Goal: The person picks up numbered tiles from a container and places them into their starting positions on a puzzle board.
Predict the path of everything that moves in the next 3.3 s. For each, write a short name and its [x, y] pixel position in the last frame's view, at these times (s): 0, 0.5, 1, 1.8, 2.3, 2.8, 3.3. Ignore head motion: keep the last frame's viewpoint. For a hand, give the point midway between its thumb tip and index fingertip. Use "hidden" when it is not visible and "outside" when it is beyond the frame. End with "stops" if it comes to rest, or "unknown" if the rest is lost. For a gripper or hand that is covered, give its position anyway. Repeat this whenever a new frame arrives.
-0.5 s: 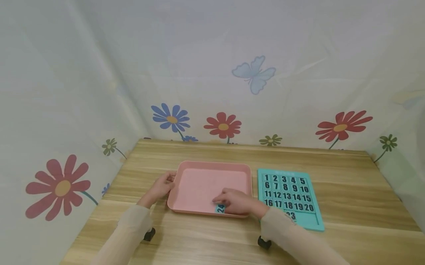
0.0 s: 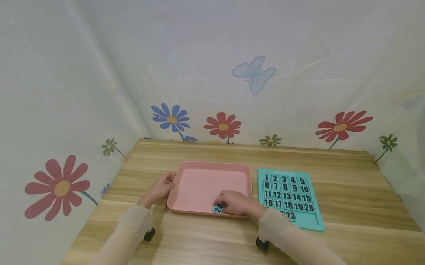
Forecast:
teal number 24 tile: [218, 209] [219, 207] [226, 197] [260, 191] [287, 196] [300, 209] [302, 216]
right hand: [214, 206] [215, 205] [222, 196] [254, 190] [280, 194] [293, 206] [294, 214]

